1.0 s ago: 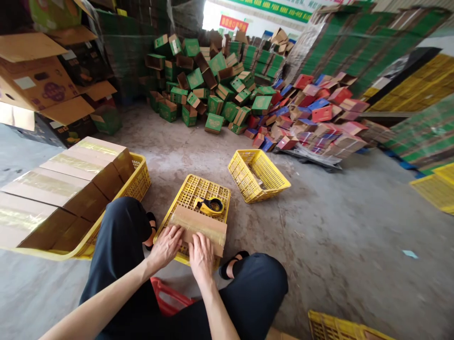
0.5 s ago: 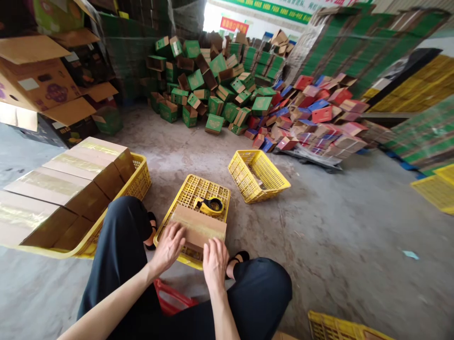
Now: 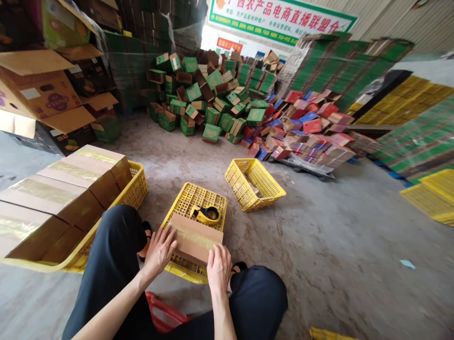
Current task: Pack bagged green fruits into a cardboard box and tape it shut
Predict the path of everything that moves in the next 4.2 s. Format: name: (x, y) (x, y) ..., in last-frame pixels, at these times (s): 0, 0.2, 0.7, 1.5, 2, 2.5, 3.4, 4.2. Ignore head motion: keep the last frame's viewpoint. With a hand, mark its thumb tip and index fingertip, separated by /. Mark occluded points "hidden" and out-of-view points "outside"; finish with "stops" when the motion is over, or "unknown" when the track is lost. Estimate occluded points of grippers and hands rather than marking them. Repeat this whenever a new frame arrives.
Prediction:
left hand: (174, 242)/(175, 230) (186, 246)/(188, 233) (192, 238)/(189, 220) (194, 242)/(200, 232) (186, 231)/(190, 220) (176, 243)/(181, 230) (180, 256)/(193, 238) (179, 242)/(187, 229)
right hand: (213, 250)/(213, 244) (192, 248)/(190, 237) (203, 237)/(208, 227) (201, 238)/(203, 230) (194, 231)/(195, 222) (203, 255)/(210, 244) (192, 257)/(194, 243) (187, 243)/(188, 230)

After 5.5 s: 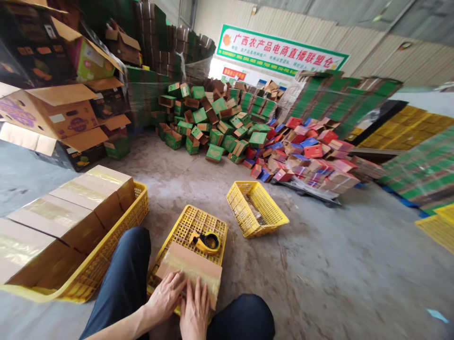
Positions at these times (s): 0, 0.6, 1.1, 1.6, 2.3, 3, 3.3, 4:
left hand: (173, 297)/(188, 280) (162, 287)/(179, 269) (161, 276)/(170, 257) (166, 267)/(173, 249) (172, 268)/(178, 253) (175, 291)/(184, 275) (173, 279)/(179, 264) (173, 269)/(175, 253)
right hand: (182, 295)/(187, 280) (181, 293)/(186, 276) (198, 296)/(209, 282) (208, 277)/(216, 269) (197, 281)/(204, 269) (181, 297)/(182, 275) (181, 285)/(180, 266) (203, 283)/(213, 273)

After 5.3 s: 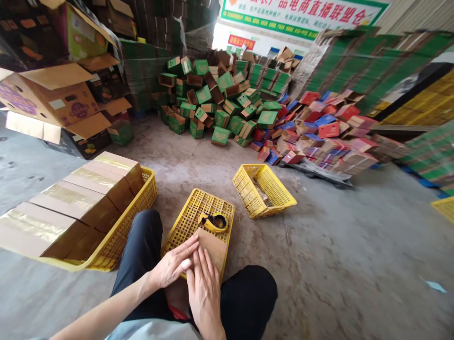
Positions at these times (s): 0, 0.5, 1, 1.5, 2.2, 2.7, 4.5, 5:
small taped brown cardboard box: (206, 257) (206, 259) (204, 255) (205, 256) (205, 260) (206, 256) (197, 254) (182, 247)
left hand: (190, 262)/(200, 242) (190, 270)/(199, 251) (190, 273)/(198, 253) (198, 269)/(206, 251) (189, 279)/(199, 258) (185, 265)/(193, 247) (187, 253)/(186, 231) (162, 237)/(169, 230)
right hand: (190, 270)/(194, 249) (207, 285)/(218, 265) (190, 260)/(194, 240) (202, 274)/(214, 256) (205, 289)/(211, 269) (188, 274)/(192, 254) unknown

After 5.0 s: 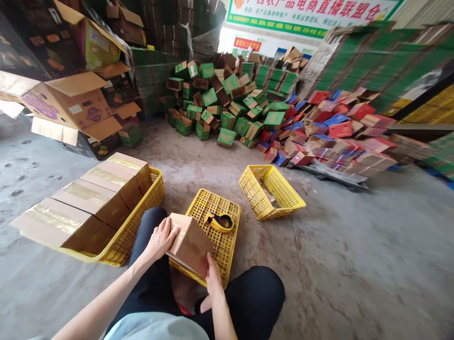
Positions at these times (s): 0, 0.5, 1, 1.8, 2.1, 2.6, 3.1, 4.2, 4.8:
small taped brown cardboard box: (189, 245) (205, 254) (205, 253) (207, 253) (207, 252) (204, 250) (205, 253) stops
left hand: (170, 234)/(176, 229) (189, 234)/(189, 227) (196, 259)/(198, 243) (189, 245)/(192, 234) (192, 243)/(192, 231) (207, 262)/(215, 249) (195, 263)/(195, 242) (184, 248)/(190, 236) (193, 249)/(192, 234)

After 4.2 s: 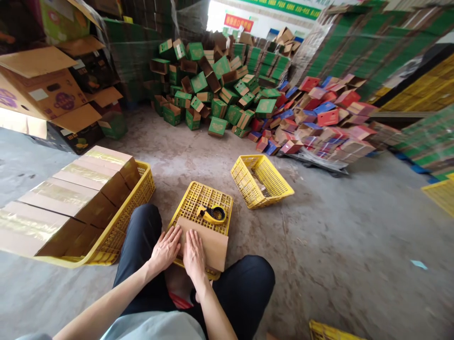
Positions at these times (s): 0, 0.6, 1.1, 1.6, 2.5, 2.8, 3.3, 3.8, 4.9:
small taped brown cardboard box: (199, 244) (201, 246) (202, 249) (202, 250) (194, 242) (198, 243) (207, 249) stops
left hand: (176, 243)/(182, 230) (186, 243)/(185, 228) (183, 233)/(179, 227) (186, 235)/(194, 226) (186, 251)/(190, 230) (192, 251)/(196, 230) (203, 255)/(205, 231) (206, 253)/(206, 229) (210, 253)/(218, 241)
right hand: (189, 245)/(187, 231) (221, 251)/(226, 244) (223, 255)/(229, 244) (196, 261)/(202, 240) (188, 258)/(188, 237) (204, 248)/(209, 231) (216, 252)/(220, 238) (211, 279)/(215, 260) (214, 273)/(214, 255)

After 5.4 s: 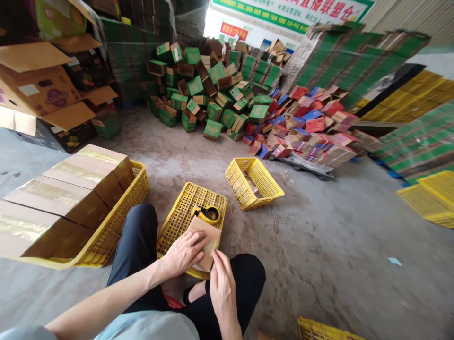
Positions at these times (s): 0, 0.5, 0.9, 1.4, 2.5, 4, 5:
small taped brown cardboard box: (201, 244) (203, 246) (200, 243) (201, 240) (201, 244) (202, 243) (180, 232)
left hand: (202, 253)/(211, 239) (203, 263)/(212, 245) (188, 261)/(200, 247) (188, 258)/(193, 256) (196, 269)/(209, 250) (205, 272)/(210, 245) (166, 228)/(171, 218)
right hand: (217, 265)/(212, 250) (216, 269)/(211, 254) (207, 260)/(204, 245) (193, 239)/(188, 225) (206, 273)/(209, 256) (213, 251)/(219, 236) (191, 259)/(193, 247)

